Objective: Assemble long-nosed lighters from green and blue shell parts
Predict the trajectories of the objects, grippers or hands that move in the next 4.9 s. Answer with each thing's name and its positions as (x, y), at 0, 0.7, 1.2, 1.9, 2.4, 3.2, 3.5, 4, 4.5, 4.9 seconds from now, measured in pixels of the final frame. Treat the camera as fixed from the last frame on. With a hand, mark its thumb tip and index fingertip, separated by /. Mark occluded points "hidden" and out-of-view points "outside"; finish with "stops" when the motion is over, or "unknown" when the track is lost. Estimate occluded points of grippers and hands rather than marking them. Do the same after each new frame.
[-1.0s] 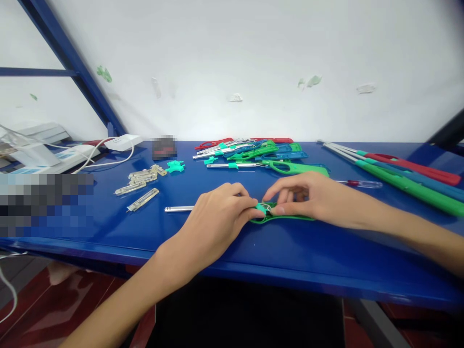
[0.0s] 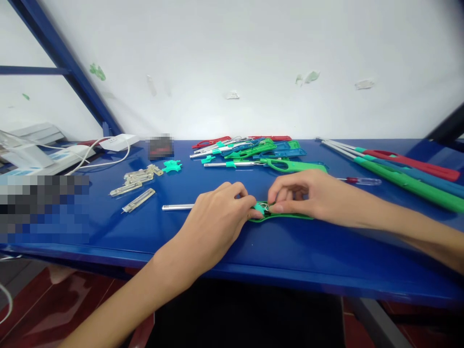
green lighter shell half with teal trigger: (275, 213) (274, 208) (270, 209) (272, 215) (276, 218) (281, 225) (278, 220) (278, 220) (278, 225) (278, 227)
silver metal lighter nozzle tube: (197, 207) (199, 205) (198, 206) (198, 210) (199, 212) (208, 224) (208, 221) (208, 220) (199, 228) (200, 224)
left hand: (257, 210)/(250, 214) (257, 212)/(256, 215) (250, 217)/(252, 206) (251, 221)/(253, 216) (251, 222)/(255, 214) (252, 234)/(258, 225) (249, 224)/(254, 218) (228, 216)/(240, 227) (239, 222)/(240, 235) (237, 220)/(238, 222)
right hand: (267, 210)/(272, 209) (262, 218)/(258, 204) (262, 221)/(250, 205) (264, 214)/(256, 206) (268, 207)/(267, 213) (271, 217)/(268, 214) (268, 225)/(260, 217) (267, 228)/(258, 220) (269, 234)/(263, 219) (269, 237)/(270, 227)

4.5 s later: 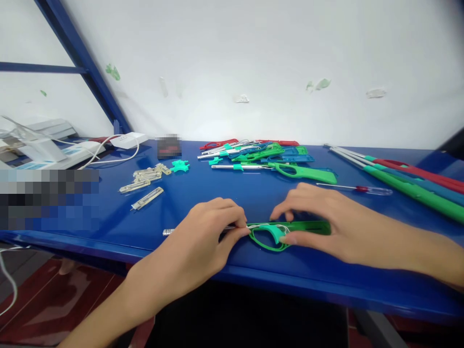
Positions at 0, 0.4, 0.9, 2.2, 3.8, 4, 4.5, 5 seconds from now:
green lighter shell half with teal trigger: (286, 230) (285, 232) (288, 231) (290, 231) (317, 263) (306, 250) (303, 246) (305, 244)
silver metal lighter nozzle tube: (206, 229) (207, 226) (205, 230) (203, 227) (217, 242) (215, 232) (218, 229) (218, 228)
left hand: (246, 225)/(246, 238) (244, 224)/(244, 225) (240, 227)/(242, 234) (244, 222)/(259, 230) (261, 239)/(277, 256) (257, 230)/(269, 241) (256, 225)/(274, 230) (242, 226)/(275, 237)
right hand: (277, 239)/(270, 223) (277, 242)/(277, 232) (278, 243)/(270, 231) (279, 238)/(276, 237) (281, 254)/(295, 259) (274, 246)/(282, 244) (267, 238)/(281, 230) (280, 241)/(285, 233)

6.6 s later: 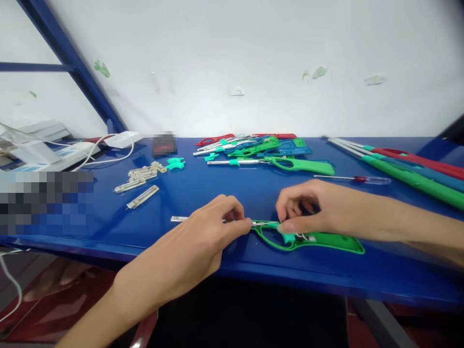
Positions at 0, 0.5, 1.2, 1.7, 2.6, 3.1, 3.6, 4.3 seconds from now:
green lighter shell half with teal trigger: (303, 239) (303, 240) (305, 242) (304, 239) (321, 241) (327, 241) (327, 240) (325, 236)
left hand: (214, 227)/(251, 235) (223, 222)/(254, 233) (227, 224)/(250, 226) (218, 222)/(252, 216) (222, 220)/(256, 218) (229, 220)/(260, 222) (239, 224)/(265, 225) (245, 232)/(263, 227)
right hand: (273, 239)/(285, 229) (273, 235)/(282, 227) (278, 239)/(277, 230) (278, 240)/(286, 234) (286, 237)/(289, 239) (287, 233)/(288, 237) (284, 234)/(290, 240) (285, 219)/(288, 230)

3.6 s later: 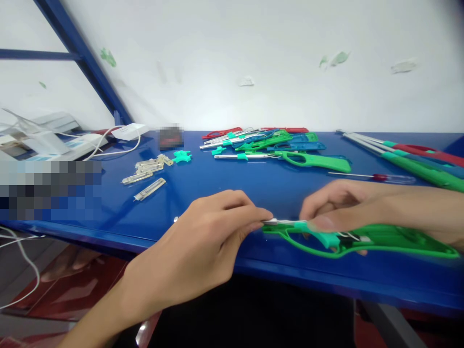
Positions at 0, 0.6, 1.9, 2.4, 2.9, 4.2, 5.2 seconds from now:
green lighter shell half with teal trigger: (348, 241) (346, 236) (344, 239) (345, 234) (346, 235) (331, 236) (322, 238)
left hand: (249, 219)/(277, 222) (256, 228)/(275, 224) (257, 221)/(269, 215) (241, 211)/(269, 213) (264, 221)/(263, 232) (257, 217)/(265, 221) (250, 225)/(263, 237)
right hand: (300, 232)/(303, 238) (300, 216)/(301, 227) (309, 238)/(308, 232) (304, 226)/(301, 228) (304, 230)/(308, 234) (301, 238)/(298, 229) (286, 227)/(291, 228)

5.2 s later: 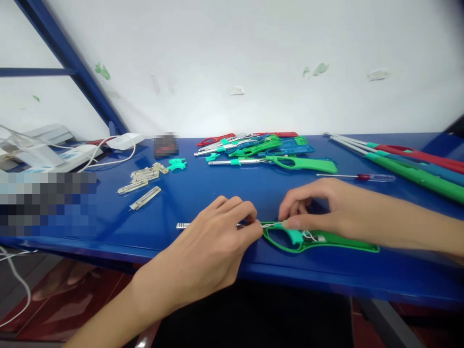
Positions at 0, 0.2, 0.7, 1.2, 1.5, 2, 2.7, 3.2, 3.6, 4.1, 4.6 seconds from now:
silver metal lighter nozzle tube: (220, 225) (220, 224) (221, 223) (222, 222) (222, 222) (226, 221) (231, 223) (226, 222) (224, 224) (223, 224) (224, 220)
left hand: (243, 229)/(256, 240) (246, 228)/(257, 237) (255, 228)/(261, 228) (252, 225)/(262, 220) (239, 211)/(252, 214) (237, 212)/(251, 217) (241, 222)/(256, 223) (241, 220)/(255, 220) (243, 222)/(253, 223) (242, 221)/(249, 225) (241, 221)/(253, 220)
right hand: (277, 229)/(283, 230) (279, 231)/(285, 232) (279, 226)/(285, 229) (281, 200)/(289, 213) (288, 173)/(290, 194) (289, 172)/(294, 192) (291, 176)/(292, 194) (291, 176)/(292, 195) (283, 186)/(287, 202) (274, 235)/(271, 227) (271, 228)/(270, 229)

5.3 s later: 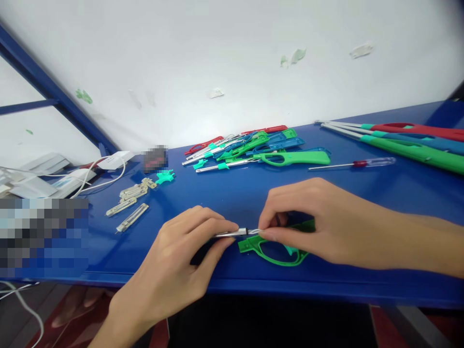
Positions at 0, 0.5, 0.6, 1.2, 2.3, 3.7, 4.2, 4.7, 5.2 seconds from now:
left hand: (227, 232)/(240, 235) (225, 233)/(237, 238) (224, 232)/(237, 239) (224, 231)/(233, 244) (229, 236)/(235, 247) (220, 237)/(241, 244) (222, 237)/(240, 244) (230, 237)/(238, 249) (230, 240)/(242, 241)
right hand: (261, 232)/(266, 241) (260, 234)/(266, 242) (260, 234)/(266, 242) (260, 233)/(266, 243) (257, 232)/(250, 243) (261, 234)/(252, 244) (259, 233)/(255, 243) stops

